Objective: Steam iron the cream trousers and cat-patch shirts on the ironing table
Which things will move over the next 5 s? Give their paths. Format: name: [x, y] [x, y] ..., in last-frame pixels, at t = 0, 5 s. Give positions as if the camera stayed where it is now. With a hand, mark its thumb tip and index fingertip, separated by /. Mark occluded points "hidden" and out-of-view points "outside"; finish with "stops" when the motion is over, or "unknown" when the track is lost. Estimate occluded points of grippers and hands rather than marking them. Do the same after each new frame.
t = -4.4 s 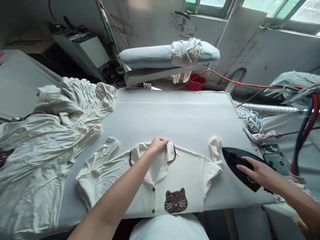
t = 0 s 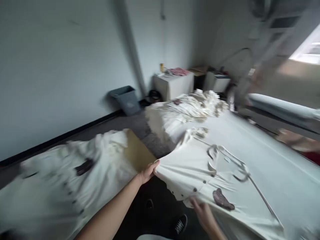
cream cat-patch shirt: [178, 112] [205, 123]
left hand: [161, 159]/[161, 166] [263, 144]/[251, 148]
right hand: [189, 197]/[194, 207] [264, 197]/[262, 200]

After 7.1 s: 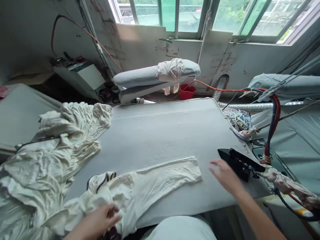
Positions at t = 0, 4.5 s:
cream cat-patch shirt: [113, 203] [157, 148]
left hand: [128, 200]/[125, 202] [126, 192]/[124, 195]
right hand: [212, 160]/[212, 157] [197, 176]/[197, 171]

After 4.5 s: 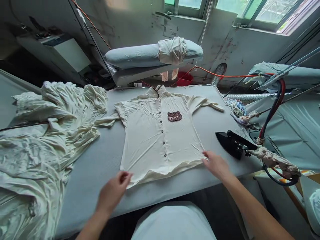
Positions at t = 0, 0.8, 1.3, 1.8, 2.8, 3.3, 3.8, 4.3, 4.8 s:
black steam iron: [233, 143] [233, 143] [233, 143] [230, 145] [144, 190] [194, 186] [216, 180] [214, 171] [217, 161]
cream cat-patch shirt: [161, 133] [165, 135] [162, 136] [165, 137] [159, 141] [159, 137] [166, 130] [167, 129] [162, 140]
left hand: [133, 176]/[130, 179] [159, 167]/[159, 159] [167, 168]/[165, 169] [167, 167]/[165, 173] [111, 187]/[113, 187] [134, 163]/[133, 163] [207, 152]/[207, 155] [209, 153]/[209, 152] [130, 141]/[131, 140]
right hand: [202, 158]/[201, 154] [178, 168]/[173, 157] [200, 154]/[197, 155] [223, 143]/[223, 141] [122, 197]/[134, 192] [182, 184]/[187, 187] [212, 165]/[214, 171] [205, 161]/[208, 166] [202, 148]/[206, 150]

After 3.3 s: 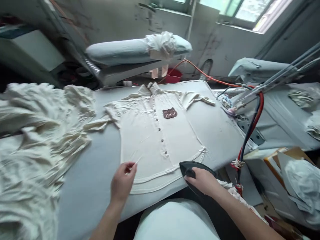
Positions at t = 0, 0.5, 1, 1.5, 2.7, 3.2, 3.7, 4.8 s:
black steam iron: [198, 177] [216, 168] [213, 160] [214, 151] [190, 151] [223, 122] stops
cream cat-patch shirt: [159, 135] [165, 128] [165, 127] [161, 138] [156, 136] [157, 138] [167, 173] [164, 161]
left hand: [137, 164]/[136, 165] [205, 145]/[206, 147] [207, 145]/[206, 144] [129, 143]/[130, 142] [112, 131]/[110, 132] [109, 169]/[117, 171] [145, 193]/[142, 183] [160, 122]/[159, 124]
right hand: [187, 177]/[192, 178] [212, 156]/[213, 160] [206, 152]/[208, 156] [201, 141]/[204, 143] [179, 141]/[181, 144] [191, 139]/[188, 136] [193, 180]/[189, 172] [196, 134]/[198, 136]

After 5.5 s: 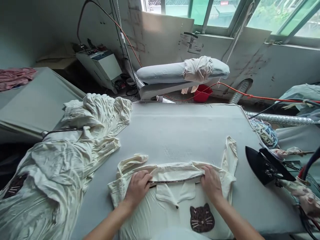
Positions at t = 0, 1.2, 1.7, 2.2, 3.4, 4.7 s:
black steam iron: [265, 166] [265, 166] [265, 166] hidden [178, 159] [162, 167]
cream cat-patch shirt: [175, 207] [174, 195] [179, 200] [181, 203] [174, 198] [162, 197]
left hand: [147, 182]/[152, 178] [155, 160]/[150, 163] unknown
right hand: [204, 176]/[199, 170] [158, 160]/[160, 165] [217, 170]/[214, 161] unknown

